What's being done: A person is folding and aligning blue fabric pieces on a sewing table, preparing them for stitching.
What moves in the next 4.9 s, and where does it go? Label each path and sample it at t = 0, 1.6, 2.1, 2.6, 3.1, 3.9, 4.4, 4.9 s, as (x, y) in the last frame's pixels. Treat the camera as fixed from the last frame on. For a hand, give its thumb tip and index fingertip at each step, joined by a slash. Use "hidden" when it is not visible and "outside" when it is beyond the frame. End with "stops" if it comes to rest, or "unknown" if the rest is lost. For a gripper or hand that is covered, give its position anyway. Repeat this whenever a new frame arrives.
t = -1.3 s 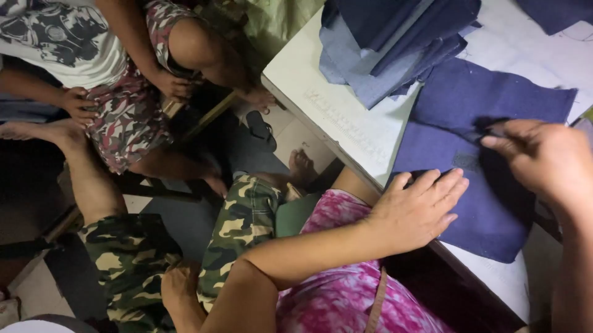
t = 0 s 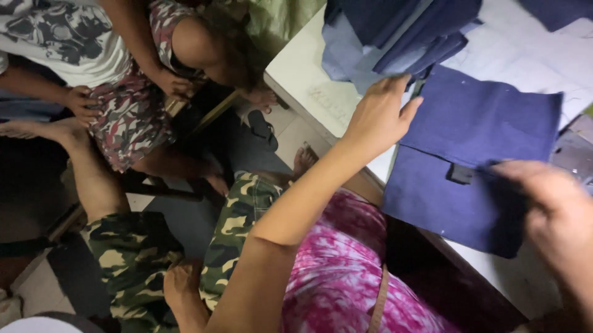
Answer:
navy fabric pocket with black velcro patch: (474, 157) (485, 164) (478, 166) (469, 174) stops
tan measuring tape: (380, 301) hidden (579, 239) outside (470, 228) (468, 220) (470, 222) (482, 227)
left hand: (420, 100)/(408, 76) (526, 168)/(532, 172) (512, 166)/(554, 148) (485, 144)/(525, 138) (455, 208)/(474, 195) (452, 208)/(476, 190) (454, 208)/(478, 192) (452, 211)/(461, 190)

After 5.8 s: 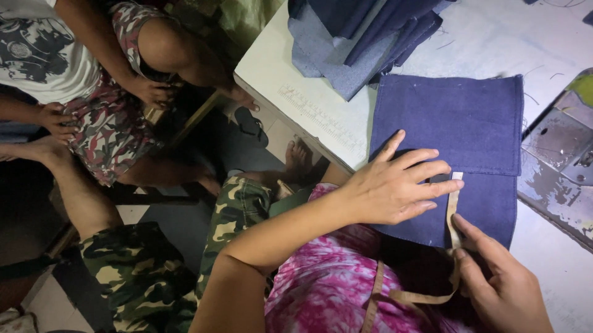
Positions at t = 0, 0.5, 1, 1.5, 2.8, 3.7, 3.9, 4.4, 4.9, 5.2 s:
navy fabric pocket with black velcro patch: (446, 163) (446, 163) (446, 163) (446, 163) (438, 168) (441, 143) (444, 140) (502, 4) outside outside
tan measuring tape: (451, 217) (452, 222) (450, 234) (452, 233) hidden hidden hidden hidden hidden hidden
left hand: (433, 205)/(459, 183) (442, 202)/(459, 181) (454, 237)/(456, 181) (456, 238)/(458, 182) (388, 141)/(372, 125) (378, 113)/(403, 106) (383, 110)/(405, 90) outside outside outside
right hand: (459, 255)/(456, 218) (451, 271)/(447, 251) (443, 283)/(434, 273) (443, 284)/(434, 272) (481, 145)/(523, 115) (484, 131)/(526, 100) (487, 131)/(522, 99) (441, 162)/(436, 161) (446, 155)/(444, 161) (445, 158)/(443, 166)

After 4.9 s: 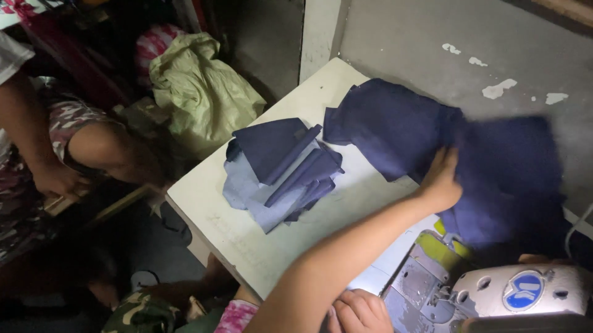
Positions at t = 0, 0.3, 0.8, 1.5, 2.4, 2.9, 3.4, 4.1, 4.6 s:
navy fabric pocket with black velcro patch: (508, 183) (503, 191) (498, 194) (473, 255) stops
folded blue fabric piece with pale reverse side: (289, 155) (289, 155) (289, 155) (289, 155) (289, 158) (287, 166) (347, 262) outside outside
left hand: (453, 178)/(457, 142) (442, 194)/(448, 158) (442, 196)/(449, 159) (392, 188)/(416, 186) (280, 179)/(278, 167) (297, 203)/(290, 174) (326, 295)/(330, 288) (339, 315)/(341, 286) outside/(329, 311)

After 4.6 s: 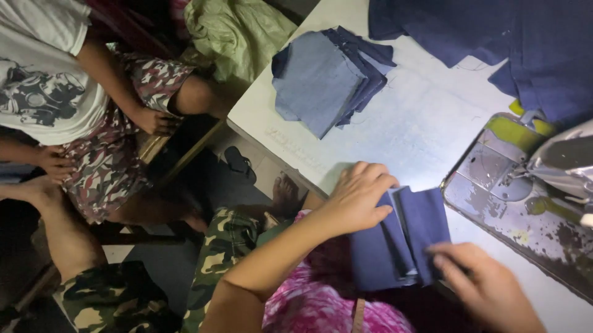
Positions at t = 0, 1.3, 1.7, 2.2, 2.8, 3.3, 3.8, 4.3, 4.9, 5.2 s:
folded blue fabric piece with pale reverse side: (400, 237) (427, 202) (426, 207) (425, 206) (421, 211) (424, 208) (421, 209) (419, 214) (438, 230) (442, 240)
left hand: (390, 209)/(394, 188) (405, 190)/(409, 189) (382, 187)/(416, 168) (379, 179)/(397, 172) (370, 189)/(387, 175) (370, 179)/(383, 175) (373, 178)/(381, 154) (366, 173)/(387, 167) (395, 188)/(392, 176) (395, 191)/(394, 189)
right hand: (447, 261)/(435, 246) (427, 225)/(441, 211) (474, 229)/(474, 211) (476, 237)/(467, 225) (467, 232)/(480, 225) (492, 235)/(479, 208) (475, 229)/(476, 200) (473, 200)/(480, 190) (510, 233)/(528, 225) (524, 245)/(540, 242)

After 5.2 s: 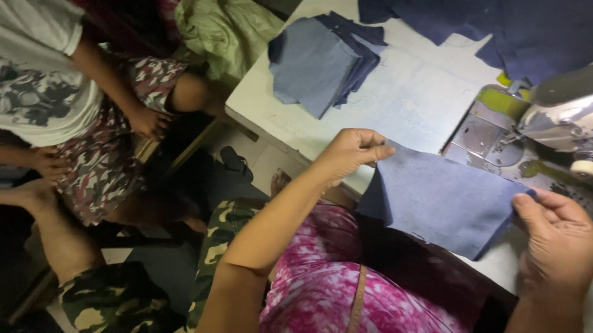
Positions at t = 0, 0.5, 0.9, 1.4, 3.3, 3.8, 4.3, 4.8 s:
folded blue fabric piece with pale reverse side: (441, 201) (444, 183) (446, 180) (441, 177) (463, 204) (461, 221) (457, 247) (452, 292)
plain navy fabric panel: (445, 16) (445, 16) (445, 16) (445, 16) outside (423, 96) (419, 192) (439, 209)
left hand: (394, 151)/(392, 151) (403, 135)/(394, 124) (426, 195)/(432, 195) (405, 188)/(382, 185) outside (420, 144)/(449, 137) (462, 194)/(467, 154) (493, 223)/(519, 193)
right hand: (519, 195)/(533, 191) (499, 186)/(501, 167) (482, 188)/(497, 159) (483, 186)/(498, 159) (566, 198)/(560, 176) unknown

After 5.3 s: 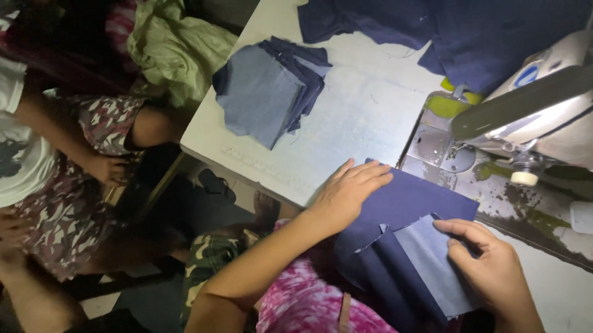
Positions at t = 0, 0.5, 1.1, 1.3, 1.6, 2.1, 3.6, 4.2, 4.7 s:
folded blue fabric piece with pale reverse side: (415, 273) (451, 302) (408, 236) (412, 231) (416, 224) (416, 224) (428, 196) stops
plain navy fabric panel: (400, 222) (411, 231) (411, 231) (411, 231) (411, 231) (408, 242) stops
left hand: (352, 191)/(392, 176) (393, 286)/(401, 279) (363, 195)/(382, 185) (371, 188)/(381, 175) (377, 179)/(376, 166) (374, 180)/(382, 170) (404, 223)/(391, 224) (400, 219)/(390, 224) (398, 230)/(401, 230)
right hand: (455, 246)/(437, 227) (505, 312)/(484, 274) (462, 251)/(466, 230) (463, 246)/(470, 225) (464, 240)/(476, 222) (468, 232)/(475, 213) (469, 205)/(473, 185) (474, 205)/(472, 185) (475, 207)/(473, 184)

